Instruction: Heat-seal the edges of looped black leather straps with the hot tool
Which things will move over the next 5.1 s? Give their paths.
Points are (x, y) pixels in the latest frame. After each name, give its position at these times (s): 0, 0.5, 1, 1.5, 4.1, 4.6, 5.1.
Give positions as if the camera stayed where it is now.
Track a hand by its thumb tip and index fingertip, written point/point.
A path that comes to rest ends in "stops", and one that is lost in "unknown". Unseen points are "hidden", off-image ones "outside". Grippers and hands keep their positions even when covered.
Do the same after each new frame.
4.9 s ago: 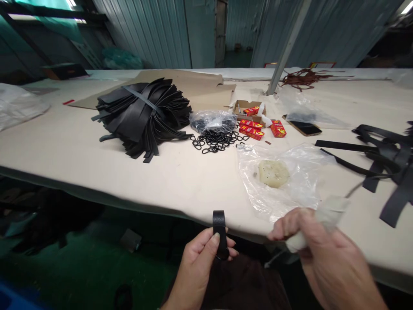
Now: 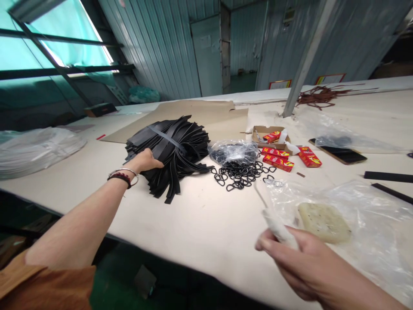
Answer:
white-handled tool with metal tips: (279, 229) (179, 150) (174, 141) (180, 139) hidden hidden (265, 269)
black leather strap: hidden hidden hidden hidden (187, 226) (195, 221) (200, 236)
handful of black leather strips: (157, 151) (165, 156) (159, 158) (157, 174) (204, 193) stops
left hand: (159, 159)/(154, 157) (163, 164)/(158, 164) (159, 175)/(154, 168) (157, 199)/(153, 192) unknown
right hand: (247, 231)/(249, 243) (173, 155)/(175, 157) (174, 145)/(177, 143) (174, 144)/(178, 144) unknown

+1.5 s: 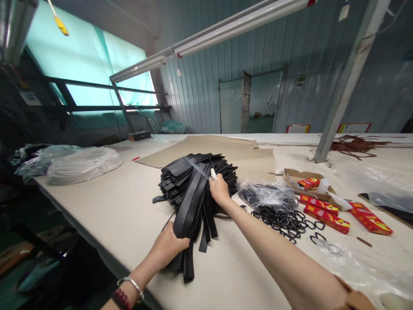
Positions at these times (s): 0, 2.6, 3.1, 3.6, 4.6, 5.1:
white-handled tool with metal tips: (214, 175) hidden hidden outside outside (316, 220)
black leather strap: hidden (205, 282) (215, 277) (219, 304) (232, 299) (266, 274)
handful of black leather strips: (190, 208) (244, 244) stops

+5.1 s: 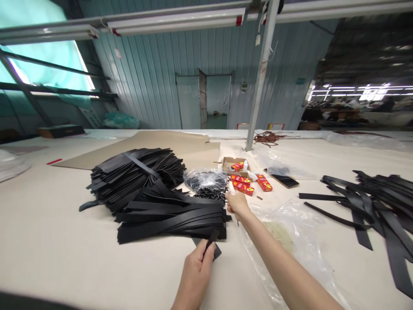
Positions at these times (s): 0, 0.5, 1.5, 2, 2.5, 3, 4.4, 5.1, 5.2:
white-handled tool with metal tips: (232, 189) (226, 195) (243, 227) (254, 291) (296, 294) (289, 308) outside outside outside
black leather strap: (210, 244) (211, 208) (219, 236) (225, 261) (231, 280) (239, 294) outside outside outside
small black metal D-ring: hidden hidden (229, 231) (248, 271) (266, 288) outside outside outside outside
left hand: (214, 244)/(218, 252) (207, 208)/(202, 206) (228, 243)/(227, 261) (252, 279)/(253, 306) (271, 307)/outside outside outside outside outside
right hand: (223, 190)/(224, 192) (219, 198)/(222, 198) (226, 229)/(228, 236) (270, 287)/(248, 264) (275, 290)/(261, 282) (267, 306)/(261, 307) outside outside outside

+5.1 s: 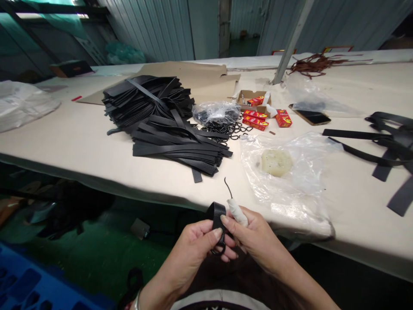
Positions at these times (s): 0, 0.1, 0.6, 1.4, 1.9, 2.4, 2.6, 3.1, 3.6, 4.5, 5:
white-handled tool with metal tips: (237, 214) (239, 213) (240, 233) (240, 286) (238, 278) (242, 280) (257, 232) (244, 222) (238, 226) (231, 268) (236, 288)
black leather strap: (218, 220) (220, 220) (221, 220) (232, 224) (232, 220) (230, 223) (227, 221) (223, 223) (218, 228) (221, 221) (226, 223)
small black metal D-ring: (218, 250) (220, 249) hidden hidden hidden hidden hidden (221, 260) (214, 269) hidden hidden
left hand: (227, 228)/(234, 237) (229, 227)/(236, 236) (228, 227)/(234, 234) (232, 237)/(236, 229) (238, 236)/(241, 233) (234, 238)/(239, 232) (233, 236)/(239, 223) (227, 232)/(235, 226) (223, 236)/(235, 245) (223, 233)/(232, 228) (229, 236)/(235, 227)
right hand: (222, 214)/(227, 225) (222, 213)/(229, 225) (234, 231)/(227, 225) (254, 262)/(234, 249) (251, 256)/(235, 246) (248, 255)/(233, 247) (239, 231)/(238, 238) (226, 226)/(227, 238) (221, 226)/(224, 242) (237, 248)/(225, 235) (246, 264)/(229, 250)

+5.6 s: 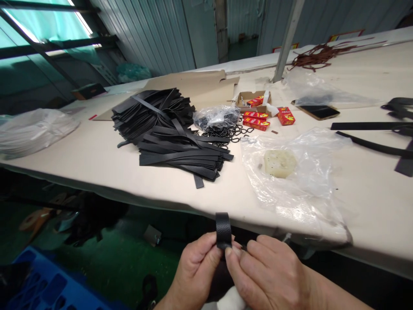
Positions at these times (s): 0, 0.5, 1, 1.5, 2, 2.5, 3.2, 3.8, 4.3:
white-handled tool with metal tips: (231, 301) (246, 229) (242, 226) (237, 231) (237, 232) (236, 250) (228, 292) (226, 290) (225, 290)
black leather strap: (223, 231) (224, 223) (220, 231) (215, 237) (216, 233) (216, 225) (224, 227) (223, 227) (220, 228)
small black metal D-ring: hidden hidden (218, 270) (214, 280) hidden hidden hidden hidden hidden
left hand: (223, 245)/(235, 241) (224, 236)/(220, 221) (224, 242)/(234, 258) (222, 252)/(231, 269) (220, 248)/(232, 258) (221, 240)/(232, 244) (224, 240)/(232, 235) (224, 240)/(230, 233) (222, 240)/(228, 236)
right hand: (244, 273)/(225, 260) (226, 232)/(233, 245) (219, 232)/(231, 245) (216, 242)/(228, 255) (214, 242)/(226, 251) (229, 245)/(221, 239) (241, 268)/(225, 256) (235, 271)/(224, 259) (232, 268)/(223, 259)

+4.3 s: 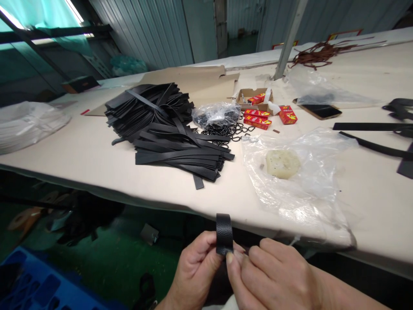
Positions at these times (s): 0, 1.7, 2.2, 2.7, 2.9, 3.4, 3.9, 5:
white-handled tool with metal tips: (231, 305) (267, 233) (369, 155) (345, 158) (351, 157) (370, 200) (349, 211) outside
black leather strap: (224, 234) (243, 215) (243, 206) (244, 197) (244, 194) (254, 207) (254, 213) (237, 219)
right hand: (239, 280)/(227, 269) (244, 232)/(254, 234) (360, 149)/(336, 152) (325, 155)/(316, 158) (334, 152)/(324, 159) (382, 185)/(331, 194) (349, 197)/(312, 205) (409, 173)/(367, 201)

